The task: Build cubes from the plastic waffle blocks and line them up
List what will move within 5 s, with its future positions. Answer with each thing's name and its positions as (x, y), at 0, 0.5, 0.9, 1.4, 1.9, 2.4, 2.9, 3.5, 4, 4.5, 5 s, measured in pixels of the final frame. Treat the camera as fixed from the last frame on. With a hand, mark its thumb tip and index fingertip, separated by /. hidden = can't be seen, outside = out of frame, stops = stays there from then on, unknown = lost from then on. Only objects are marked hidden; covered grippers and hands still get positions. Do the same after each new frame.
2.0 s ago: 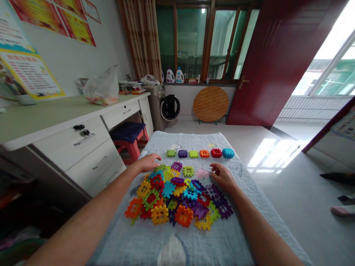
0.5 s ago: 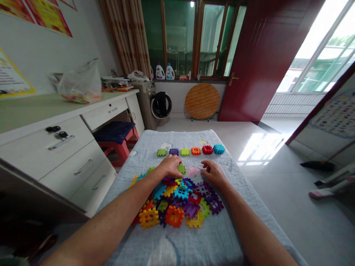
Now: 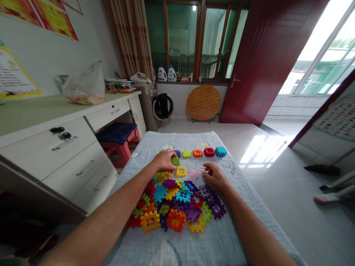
green waffle block: (175, 160) (165, 152) stops
purple waffle block: (170, 184) (170, 184) (170, 184) (170, 184) (170, 184) (170, 184) (170, 182) (193, 166) (187, 177) (196, 175) (196, 175)
left hand: (175, 168)/(176, 159) (162, 157)/(166, 151) (161, 159)/(167, 150) (162, 159)/(167, 152) (153, 164)/(159, 159) (143, 172)/(144, 173) (136, 173)/(140, 174) (139, 176)/(142, 174) stops
right hand: (206, 174)/(203, 167) (206, 174)/(203, 167) (206, 174)/(202, 167) (206, 174)/(203, 167) (206, 173)/(203, 167) (205, 174)/(202, 169) (169, 190)/(168, 181) (192, 174)/(189, 167) (191, 177)/(191, 180) (197, 172)/(198, 170) (183, 178)/(184, 168)

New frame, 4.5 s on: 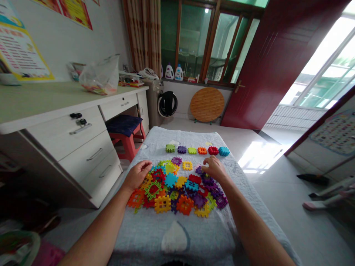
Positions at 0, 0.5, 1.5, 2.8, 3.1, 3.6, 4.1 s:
yellow waffle blocks: (187, 166) (189, 164) (189, 165) (188, 165) (183, 163) (178, 166) (158, 149)
left hand: (153, 165)/(153, 164) (152, 165)/(153, 164) (153, 165)/(153, 165) (152, 166)/(152, 163) (171, 170)/(172, 158) (179, 175)/(182, 164) (153, 154)/(157, 147)
right hand: (202, 167)/(203, 165) (190, 171)/(190, 163) (193, 165)/(191, 163) (188, 169)/(191, 163) (182, 169)/(181, 156) (177, 175)/(176, 157) (223, 165)/(225, 158)

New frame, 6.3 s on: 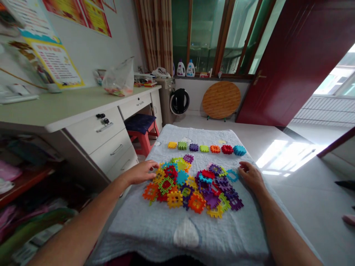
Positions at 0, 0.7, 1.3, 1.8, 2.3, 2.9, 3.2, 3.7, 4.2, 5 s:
red frame waffle block: (170, 171) (171, 170) (174, 168) (172, 170) (174, 173) (173, 175) (174, 174) (204, 162) stops
left hand: (156, 176)/(160, 171) (173, 175)/(171, 164) (175, 170)/(178, 167) (170, 173)/(174, 170) (171, 165)/(173, 164) (165, 164)/(169, 162) stops
right hand: (240, 169)/(239, 164) (240, 169)/(239, 165) (241, 170)/(239, 165) (242, 167)/(240, 163) (182, 174)/(178, 165) (179, 172)/(177, 168) (180, 170)/(177, 169) (208, 159)/(206, 158) (171, 178)/(175, 171) (209, 156)/(208, 156)

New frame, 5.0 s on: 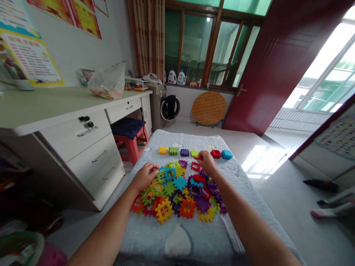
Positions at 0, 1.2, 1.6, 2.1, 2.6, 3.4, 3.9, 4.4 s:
purple waffle block: (205, 173) (205, 173) (205, 173) (205, 173) (205, 173) (205, 173) (207, 169) (212, 177)
red frame waffle block: (196, 166) (195, 166) (213, 149) (215, 152) stops
right hand: (200, 161)/(199, 160) (194, 169)/(195, 165) (212, 155)/(211, 147) (217, 157)/(214, 149) (223, 174)/(221, 169) (220, 176)/(218, 172) (209, 174)/(208, 165) (218, 179)/(212, 174)

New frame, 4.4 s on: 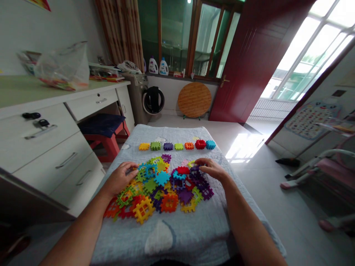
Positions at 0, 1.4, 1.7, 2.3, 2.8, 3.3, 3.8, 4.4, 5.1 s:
purple waffle block: (196, 168) (206, 157) (206, 156) (205, 156) (189, 146) (167, 145) stops
right hand: (201, 170)/(195, 166) (208, 161)/(208, 152) (207, 161)/(208, 152) (207, 161)/(204, 154) (191, 152)/(189, 143) (169, 149)/(166, 141) (168, 150)/(165, 141) stops

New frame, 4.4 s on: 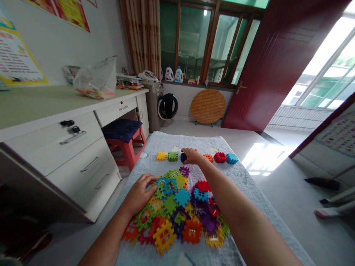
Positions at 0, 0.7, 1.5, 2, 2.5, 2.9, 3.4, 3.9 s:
lime frame waffle block: hidden hidden (213, 178) (197, 157) stops
solid red waffle block: (203, 185) (203, 185) (203, 185) (203, 185) (203, 185) (203, 182) (211, 178) (221, 158)
right hand: (185, 163)/(181, 152) (185, 164)/(180, 152) (215, 185)/(210, 175) (197, 162)/(196, 155) (213, 174)/(208, 165) (212, 187)/(207, 185) (216, 178)/(214, 167) (222, 166)/(219, 157)

